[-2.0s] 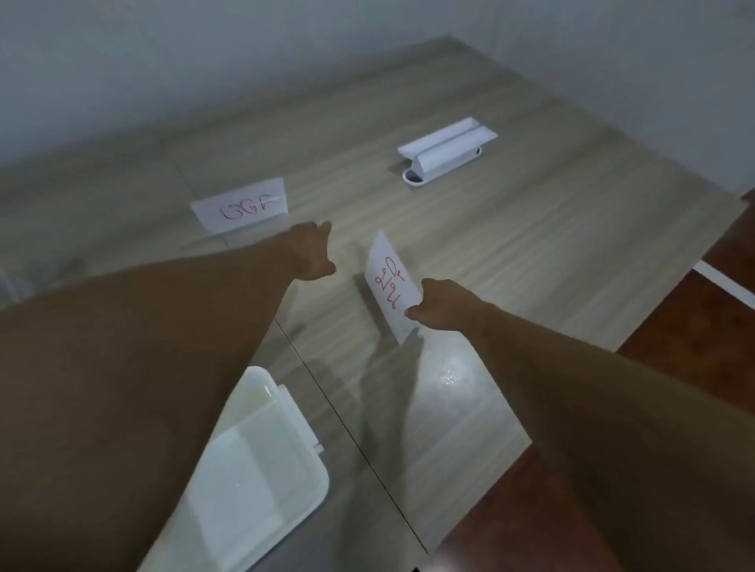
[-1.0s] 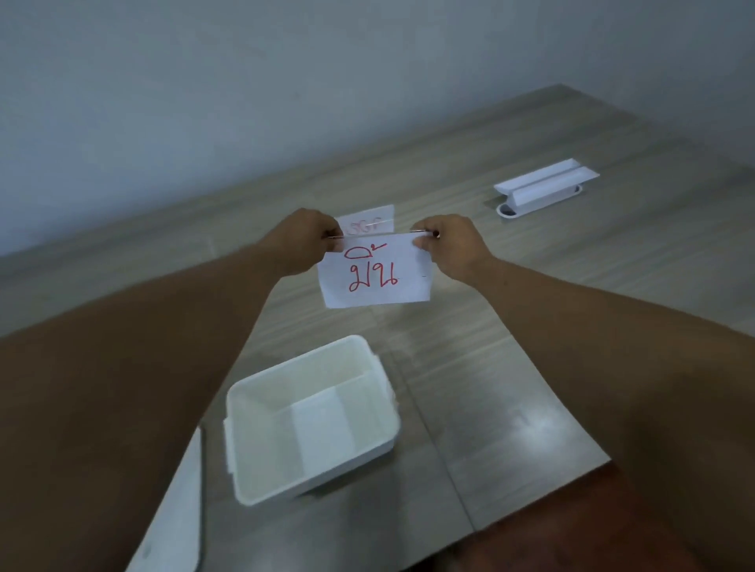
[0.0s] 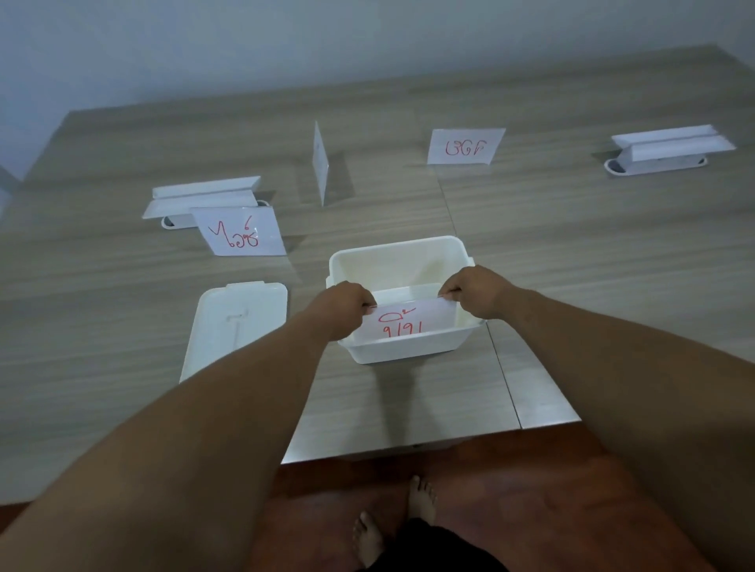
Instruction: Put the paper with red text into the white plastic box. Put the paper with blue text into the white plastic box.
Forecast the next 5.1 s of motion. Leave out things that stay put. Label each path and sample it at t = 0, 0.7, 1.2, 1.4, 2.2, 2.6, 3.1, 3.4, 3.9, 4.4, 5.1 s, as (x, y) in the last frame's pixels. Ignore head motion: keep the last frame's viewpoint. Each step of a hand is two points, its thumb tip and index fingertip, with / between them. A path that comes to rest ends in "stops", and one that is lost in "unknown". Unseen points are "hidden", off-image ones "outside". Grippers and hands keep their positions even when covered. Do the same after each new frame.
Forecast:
white card with red text มิ้น: (401, 322) (408, 336) (408, 336) (408, 336) (408, 336) (408, 336) hidden hidden hidden hidden hidden
white card with red text ไอซ์: (239, 231) (239, 231) (239, 231) (239, 231) (279, 191) (376, 205) (409, 295) (407, 321) (415, 341) stops
left hand: (364, 308)/(372, 308) (252, 204)/(246, 224) (205, 203)/(207, 191) (213, 213)/(214, 206) (246, 179)/(243, 182) (343, 186)/(337, 186) (381, 269)/(372, 280) (382, 314)/(374, 320) (335, 218)/(339, 225) (289, 140)/(293, 123) (307, 135)/(307, 128)
right hand: (449, 294)/(442, 298) (372, 208)/(368, 218) (287, 198)/(283, 188) (281, 209)/(275, 192) (314, 171)/(311, 167) (421, 178)/(417, 167) (452, 267)/(446, 261) (443, 300)/(444, 303) (412, 247)/(410, 257) (339, 162)/(344, 161) (349, 140)/(347, 147)

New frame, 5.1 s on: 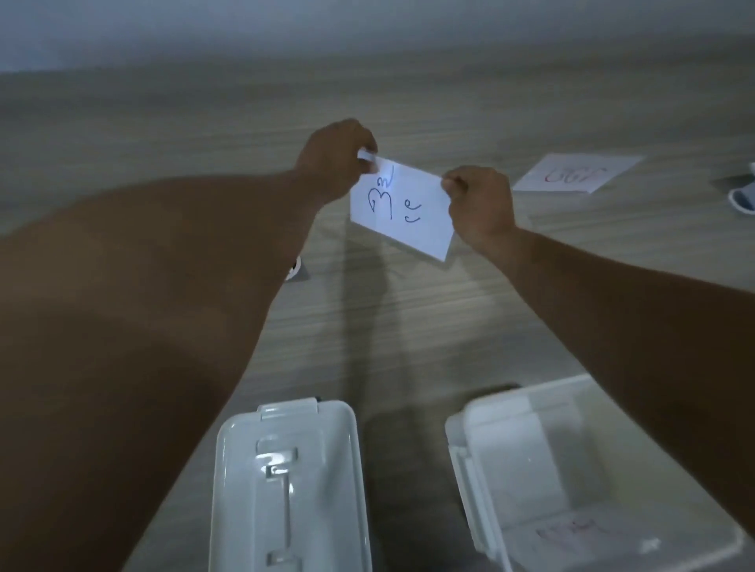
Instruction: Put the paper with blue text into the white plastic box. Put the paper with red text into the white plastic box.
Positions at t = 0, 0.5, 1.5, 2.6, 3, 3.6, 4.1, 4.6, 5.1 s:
white card with blue text: (402, 206) (552, 275) (614, 550) (632, 571) stops
white card with red text จอย: (576, 173) (576, 173) (576, 173) (576, 173) (576, 173) (606, 183) (751, 213) (754, 332) (727, 375)
left hand: (375, 166)/(371, 152) (495, 235)/(470, 230) (557, 548)/(534, 540) (655, 184)/(613, 167) (580, 166)/(582, 137) (595, 155)/(601, 153) (705, 227)/(692, 215) outside (656, 348)/(629, 374)
right hand: (453, 182)/(444, 191) (652, 214)/(627, 212) (679, 526)/(656, 510) outside (673, 183)/(667, 150) (669, 173)/(665, 171) outside outside outside

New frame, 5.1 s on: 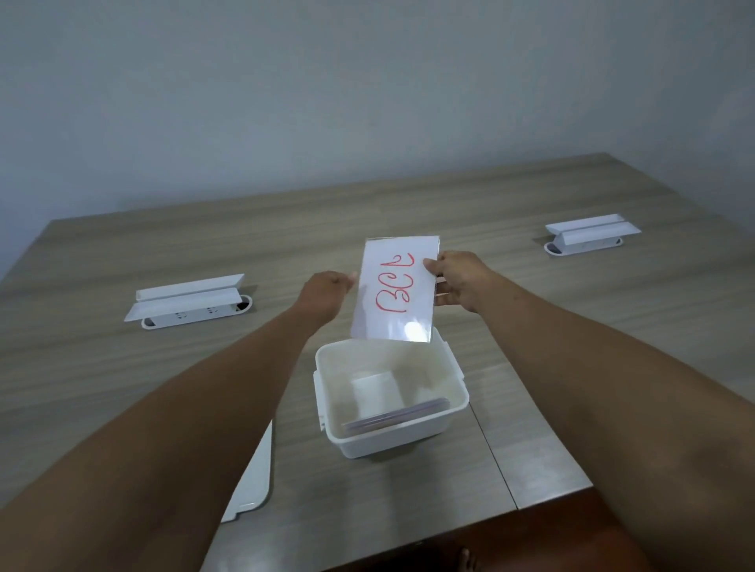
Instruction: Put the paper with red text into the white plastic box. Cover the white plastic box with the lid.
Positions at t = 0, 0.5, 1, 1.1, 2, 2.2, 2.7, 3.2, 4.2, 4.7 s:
white card with red text จอย: (396, 288) (392, 317) (392, 350) (394, 363) (390, 416) stops
white plastic lid: (252, 478) (252, 478) (252, 478) (252, 478) (252, 478) (252, 478) (252, 478) (234, 443) (283, 294) (373, 260)
left hand: (355, 274)/(351, 289) (374, 282)/(374, 278) (373, 320)/(375, 312) (373, 338)/(377, 333) (348, 385)/(357, 382) (323, 357)/(327, 353) (208, 376)/(207, 378) (164, 437)/(158, 448) (215, 333)/(214, 306) (334, 290)/(335, 281)
right hand: (424, 265)/(420, 268) (404, 288)/(401, 288) (422, 332)/(415, 326) (421, 342)/(414, 336) (413, 372)/(405, 376) (397, 347)/(391, 349) (298, 342)/(289, 342) (269, 420)/(268, 424) (325, 306)/(322, 299) (424, 253)/(424, 258)

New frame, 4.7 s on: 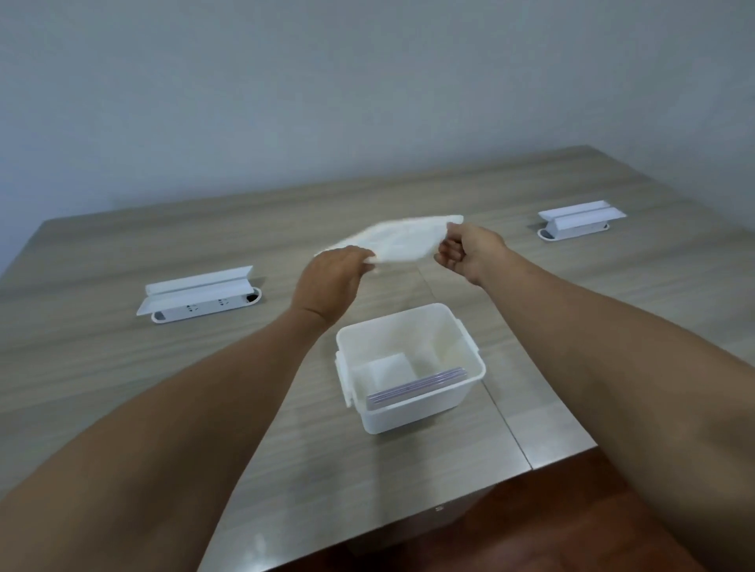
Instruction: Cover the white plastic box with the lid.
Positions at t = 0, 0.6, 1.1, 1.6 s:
white plastic lid: (395, 239) (415, 299) (420, 354) (418, 350)
left hand: (366, 265)/(366, 258) (342, 305)/(344, 305) (349, 358)/(351, 376) (349, 351)/(348, 371)
right hand: (444, 231)/(444, 235) (462, 272)/(466, 287) (460, 329)/(476, 341) (458, 329)/(465, 344)

